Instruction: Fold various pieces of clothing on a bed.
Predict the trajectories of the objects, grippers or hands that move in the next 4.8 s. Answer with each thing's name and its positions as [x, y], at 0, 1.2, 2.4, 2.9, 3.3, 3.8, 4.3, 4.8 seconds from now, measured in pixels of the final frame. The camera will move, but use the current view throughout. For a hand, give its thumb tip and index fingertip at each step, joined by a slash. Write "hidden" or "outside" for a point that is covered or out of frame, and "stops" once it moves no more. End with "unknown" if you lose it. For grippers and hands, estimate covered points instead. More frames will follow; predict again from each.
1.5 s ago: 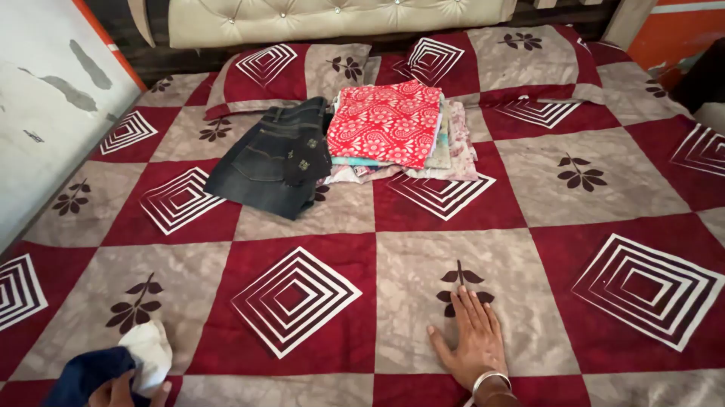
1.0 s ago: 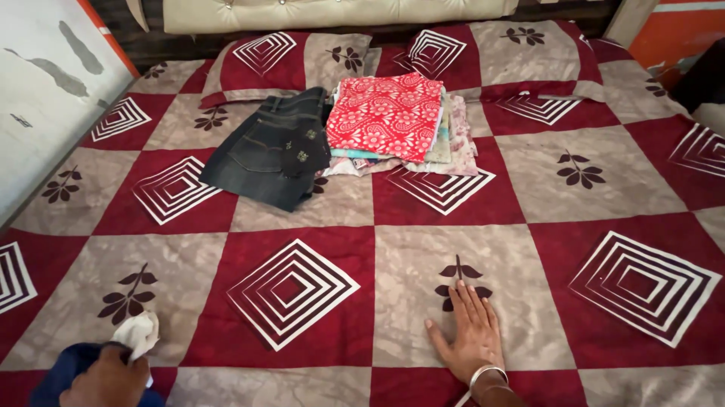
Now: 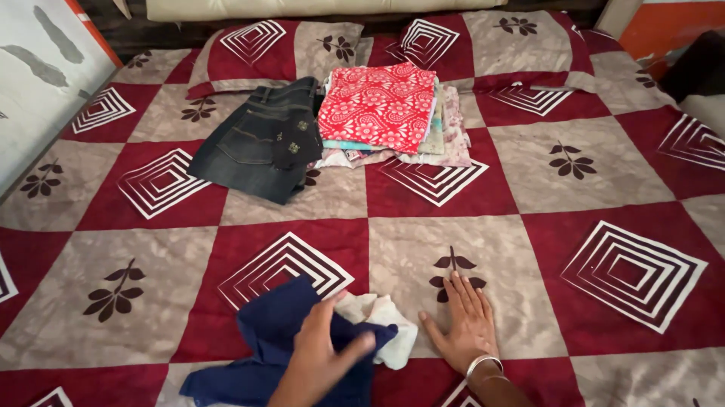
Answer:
white baby shorts: [381, 322] [418, 296] [403, 325] [440, 304] [399, 315] [386, 290] [383, 286] [443, 216]
navy blue garment: [283, 345] [195, 322] stops
left hand: [365, 338]/[341, 298] [303, 305]/[299, 289] [390, 312]/[393, 316] [417, 346]/[429, 326] [373, 293]/[382, 279] [368, 290]/[371, 291] [351, 268]/[351, 265] [386, 218]/[388, 206]
right hand: [423, 315]/[448, 277] [462, 256]/[457, 254] [440, 297]/[426, 295] [464, 281]/[456, 253] [436, 315]/[455, 292] [409, 324]/[414, 303] [443, 283]/[438, 269] [496, 235]/[507, 224]

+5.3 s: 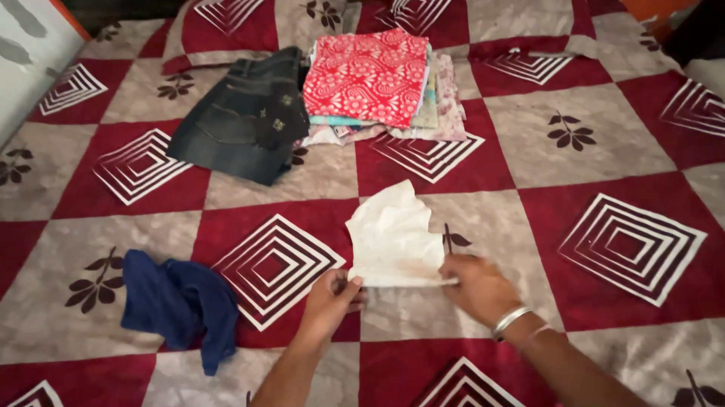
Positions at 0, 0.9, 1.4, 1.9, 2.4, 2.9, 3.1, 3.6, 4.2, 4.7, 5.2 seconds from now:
white baby shorts: [394, 240] [427, 207] [404, 244] [403, 257] [405, 251] [403, 257] [403, 257] [403, 257] [403, 257] [414, 262] [410, 256]
left hand: [359, 277]/[358, 281] [378, 210]/[381, 195] [365, 293]/[370, 275] [373, 317]/[381, 299] [387, 296]/[385, 274] [394, 315]/[381, 265] [397, 320]/[379, 262] [399, 326]/[380, 261] [398, 323]/[381, 257] [379, 264]/[360, 237] [370, 258]/[369, 244]
right hand: [447, 287]/[447, 276] [487, 205]/[494, 198] [459, 296]/[444, 277] [470, 319]/[462, 312] [412, 292]/[416, 278] [408, 289]/[432, 252] [426, 284]/[452, 252] [412, 280]/[430, 244] [417, 285]/[435, 249] [401, 192]/[418, 197] [413, 203]/[415, 193]

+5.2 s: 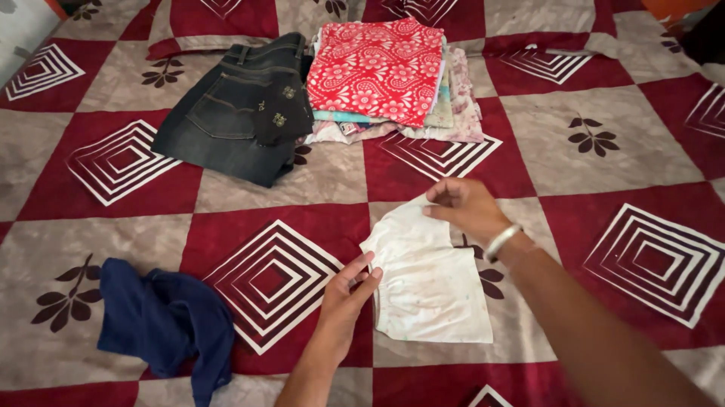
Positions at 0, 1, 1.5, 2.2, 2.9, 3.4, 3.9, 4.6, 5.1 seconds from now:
white baby shorts: [425, 274] [428, 225] [408, 278] [405, 289] [408, 294] [409, 297] [414, 292] [408, 259] [412, 273]
left hand: [381, 274]/[378, 256] [391, 268]/[379, 246] [372, 335]/[380, 330] [378, 329]/[362, 317] [389, 343]/[370, 339] [390, 338]/[373, 340] [385, 301]/[353, 293] [392, 302]/[367, 253] [393, 316]/[374, 271]
right hand: [426, 212]/[428, 202] [504, 220]/[509, 224] [475, 338]/[470, 322] [454, 352]/[466, 336] [453, 336]/[470, 337] [460, 328]/[474, 348] [452, 283]/[465, 279] [441, 235]/[448, 226] [453, 259]/[470, 261]

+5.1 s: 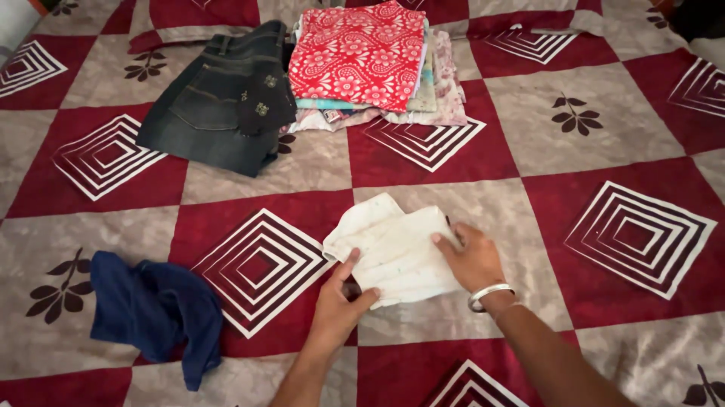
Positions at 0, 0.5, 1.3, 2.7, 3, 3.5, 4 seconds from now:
white baby shorts: [394, 251] [398, 268] [395, 262] stops
left hand: [377, 293]/[358, 251] [382, 319]/[363, 264] [391, 317]/[371, 268] [388, 309]/[368, 262] [389, 309]/[368, 260] [388, 309]/[368, 260] [336, 267]/[328, 256]
right hand: [434, 236]/[451, 238] [444, 268]/[464, 267] [387, 298]/[408, 248] [401, 298]/[409, 254] [416, 286]/[445, 245] [408, 283]/[426, 239] [385, 297]/[398, 251]

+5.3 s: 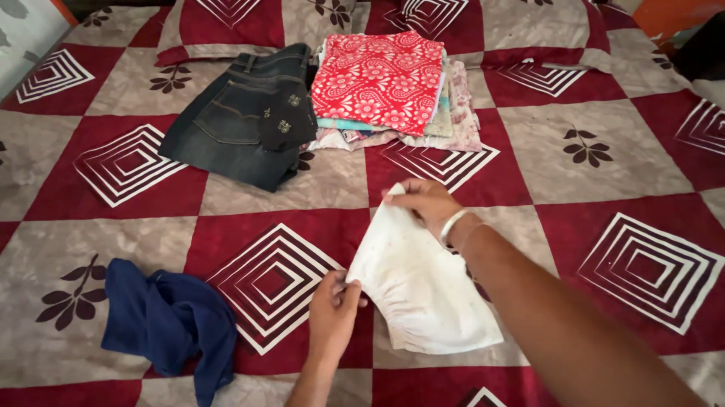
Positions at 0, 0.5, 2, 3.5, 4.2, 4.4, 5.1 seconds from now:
white baby shorts: [417, 283] [426, 286] [453, 339] [427, 285] stops
left hand: [359, 281]/[356, 278] [366, 280]/[361, 269] [391, 345]/[391, 325] [390, 332]/[383, 287] [389, 328]/[381, 284] stops
right hand: [386, 203]/[388, 201] [419, 210]/[420, 202] [501, 324]/[495, 316] [391, 312]/[395, 269] [392, 301]/[399, 261] [399, 292]/[408, 251] [402, 295]/[418, 256]

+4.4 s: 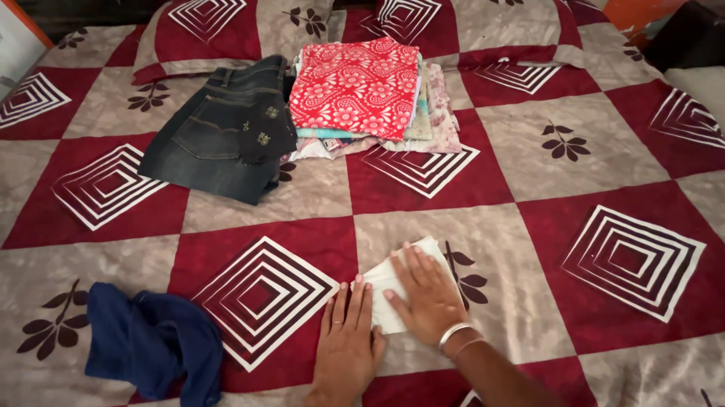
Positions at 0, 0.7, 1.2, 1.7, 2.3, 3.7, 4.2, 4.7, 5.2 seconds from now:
white baby shorts: [403, 285] [403, 285] [403, 285] [403, 285] [403, 285] [403, 285] [414, 289] [410, 287] [440, 279]
left hand: [377, 330]/[366, 286] [382, 331]/[368, 282] [382, 331]/[365, 282] [383, 330]/[367, 282] [408, 323]/[393, 289] [379, 303]/[365, 282] [376, 288]/[355, 300] [370, 285]/[351, 288] [413, 266]/[391, 270]
right hand: [387, 294]/[393, 253] [390, 297]/[404, 257] [404, 312]/[422, 269] [396, 283]/[422, 240] [414, 315]/[427, 267] [418, 312]/[430, 270] [415, 314]/[432, 272] [412, 348]/[421, 302] [413, 347]/[421, 308]

